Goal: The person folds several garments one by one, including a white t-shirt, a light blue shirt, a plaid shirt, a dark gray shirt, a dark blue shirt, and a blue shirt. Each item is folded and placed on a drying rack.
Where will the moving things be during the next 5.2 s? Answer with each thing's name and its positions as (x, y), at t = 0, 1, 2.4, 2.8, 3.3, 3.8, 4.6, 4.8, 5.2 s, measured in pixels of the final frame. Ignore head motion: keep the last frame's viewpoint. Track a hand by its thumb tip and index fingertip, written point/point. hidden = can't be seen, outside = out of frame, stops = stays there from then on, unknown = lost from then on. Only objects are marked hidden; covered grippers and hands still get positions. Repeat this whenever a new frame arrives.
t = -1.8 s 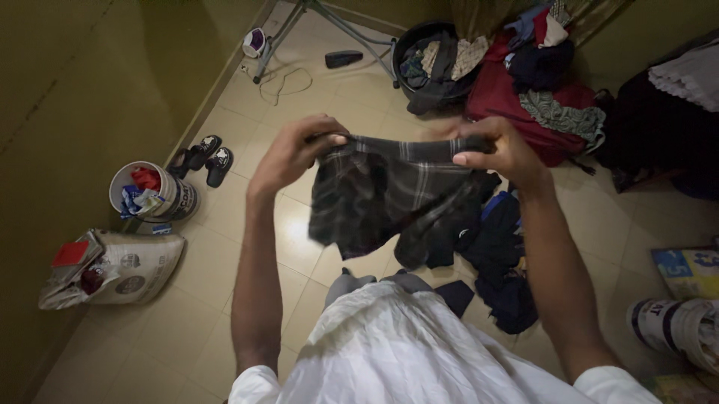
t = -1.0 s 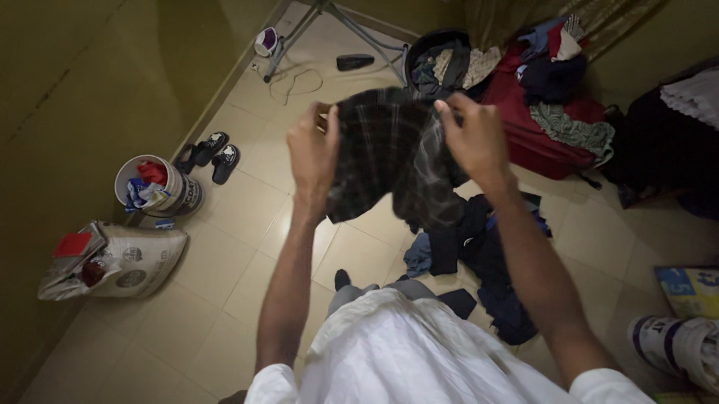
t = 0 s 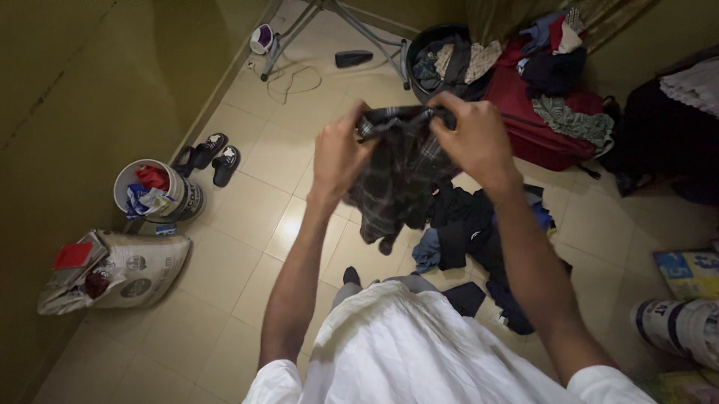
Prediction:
dark gray plaid garment: (399, 168) (385, 143) (394, 175) (390, 180) (391, 178) (389, 191) (375, 175) (368, 155) (344, 121)
left hand: (383, 133)/(371, 111) (344, 97)/(358, 92) (313, 110)/(345, 136) (322, 171)/(352, 172) (361, 189)/(343, 151) (361, 182)/(348, 154) (286, 144)/(281, 138) (291, 121)/(271, 100) (259, 55)/(273, 58)
right hand: (436, 120)/(430, 105) (411, 95)/(392, 67) (416, 173)/(414, 147) (408, 181)/(408, 155) (429, 182)/(426, 152) (450, 150)/(449, 139) (405, 151)/(401, 143) (391, 133)/(388, 120) (354, 81)/(346, 74)

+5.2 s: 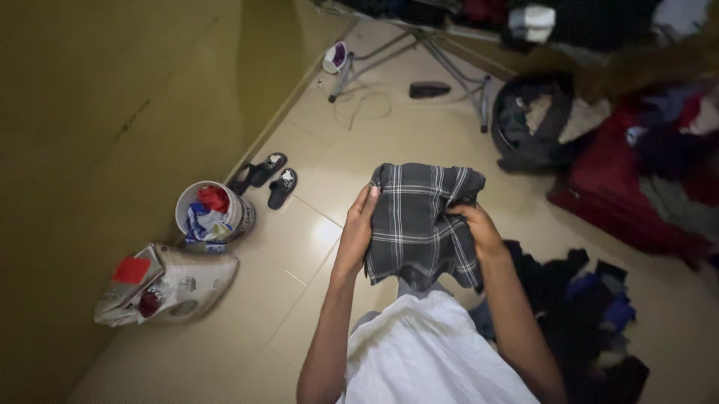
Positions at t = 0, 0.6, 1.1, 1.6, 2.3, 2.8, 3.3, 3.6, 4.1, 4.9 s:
dark gray plaid garment: (422, 222) (399, 131) (379, 34) (384, 12) (373, 16) (381, 11) (381, 11) hidden hidden hidden
left hand: (371, 190)/(378, 179) (371, 82)/(366, 77) outside outside outside outside (428, 233)/(462, 234) (406, 343)/(436, 363) outside outside
right hand: (451, 208)/(443, 196) (417, 73)/(413, 75) outside outside outside (440, 9)/outside (426, 256)/(450, 267) (397, 360)/(420, 381) outside outside

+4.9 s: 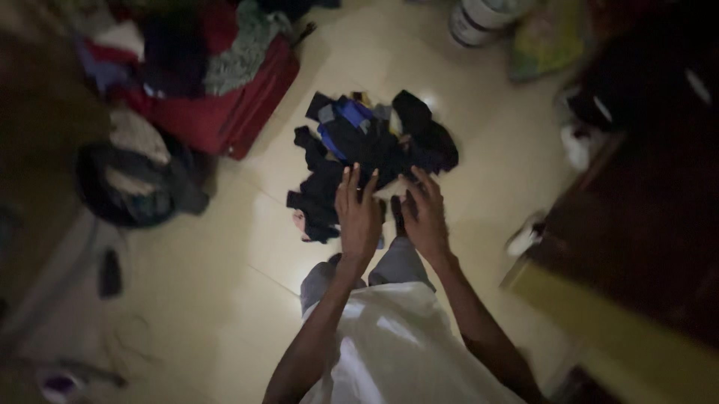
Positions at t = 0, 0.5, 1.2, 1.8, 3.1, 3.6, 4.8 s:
dark gray garment with striped lining: (365, 148) (365, 148) (334, 138) (339, 154) (366, 356) outside outside
left hand: (376, 198)/(374, 171) (380, 130)/(364, 107) (366, 181)/(350, 173) (338, 173)/(344, 161) outside outside outside
right hand: (402, 197)/(401, 175) (393, 106)/(383, 93) (349, 150)/(348, 149) (379, 145)/(371, 146) outside outside outside

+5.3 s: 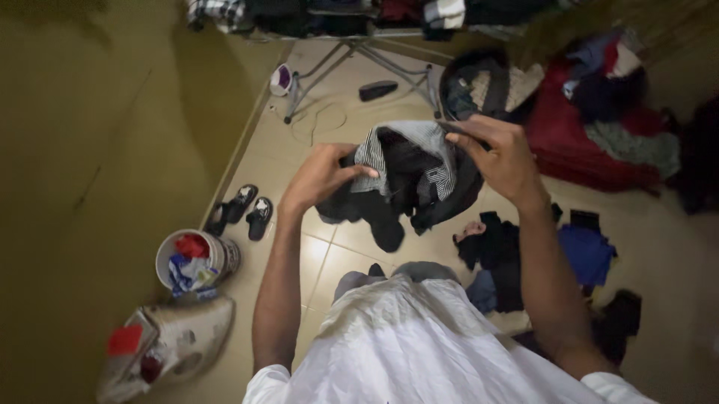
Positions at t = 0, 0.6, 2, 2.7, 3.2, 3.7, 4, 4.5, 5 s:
dark gray garment with striped lining: (401, 182) (475, 173) (506, 145) (477, 171) (481, 152) (521, 130) (515, 161) (485, 224) (462, 211)
left hand: (375, 176)/(364, 159) (460, 169)/(454, 127) (507, 139)/(492, 104) (453, 134)/(466, 97) (493, 111)/(465, 85) (449, 89)/(460, 78) (447, 194)/(455, 188) (437, 193)/(453, 194) (419, 145)/(437, 156)
right hand: (449, 141)/(450, 123) (554, 147)/(546, 131) (518, 139)/(521, 106) (512, 151)/(510, 134) (495, 168)/(505, 126) (548, 121)/(543, 105) (572, 76)/(580, 37) (509, 179)/(510, 134) (488, 217)/(474, 191)

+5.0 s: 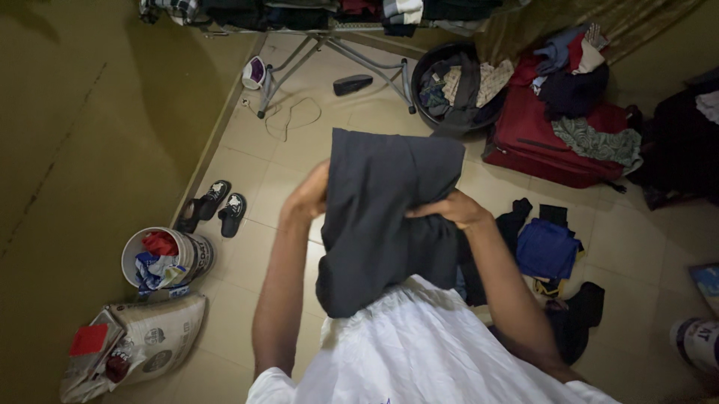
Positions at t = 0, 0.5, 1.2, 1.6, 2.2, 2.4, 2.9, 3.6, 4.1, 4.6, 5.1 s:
dark gray garment with striped lining: (390, 213) (415, 144) (358, 185) (360, 205) (319, 188) (309, 165) (318, 101) outside outside outside outside
left hand: (343, 150)/(365, 159) (321, 199)/(334, 189) (312, 195)/(337, 181) (306, 192)/(327, 183) (280, 151)/(279, 161) (258, 124)/(270, 129) (291, 96)/(289, 102) outside/(298, 7) outside outside outside
right hand: (416, 218)/(405, 193) (452, 153)/(441, 139) (419, 183)/(436, 164) (400, 197)/(395, 180) (335, 199)/(350, 169) (338, 170)/(343, 156) (360, 86)/(369, 92) outside outside outside outside

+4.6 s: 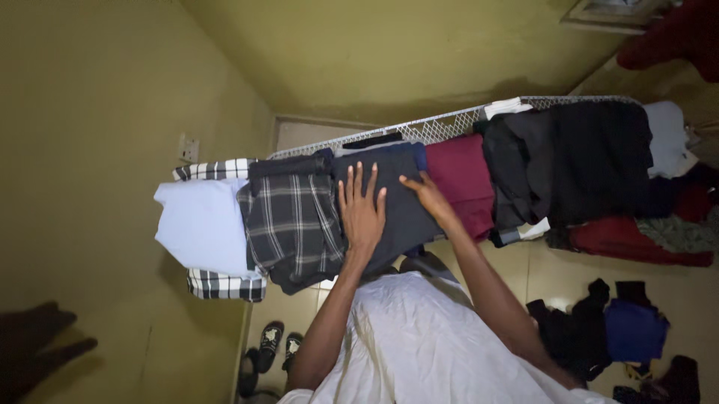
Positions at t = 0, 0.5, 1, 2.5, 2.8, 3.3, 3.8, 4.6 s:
dark gray garment with striped lining: (388, 202) (366, 197) (359, 200) (540, 351) hidden hidden hidden hidden
left hand: (384, 189)/(375, 164) (369, 188)/(365, 165) (362, 187)/(352, 164) outside outside outside outside outside
right hand: (402, 179)/(418, 171) (373, 187)/(373, 164) (370, 189)/(373, 166) outside outside outside outside outside

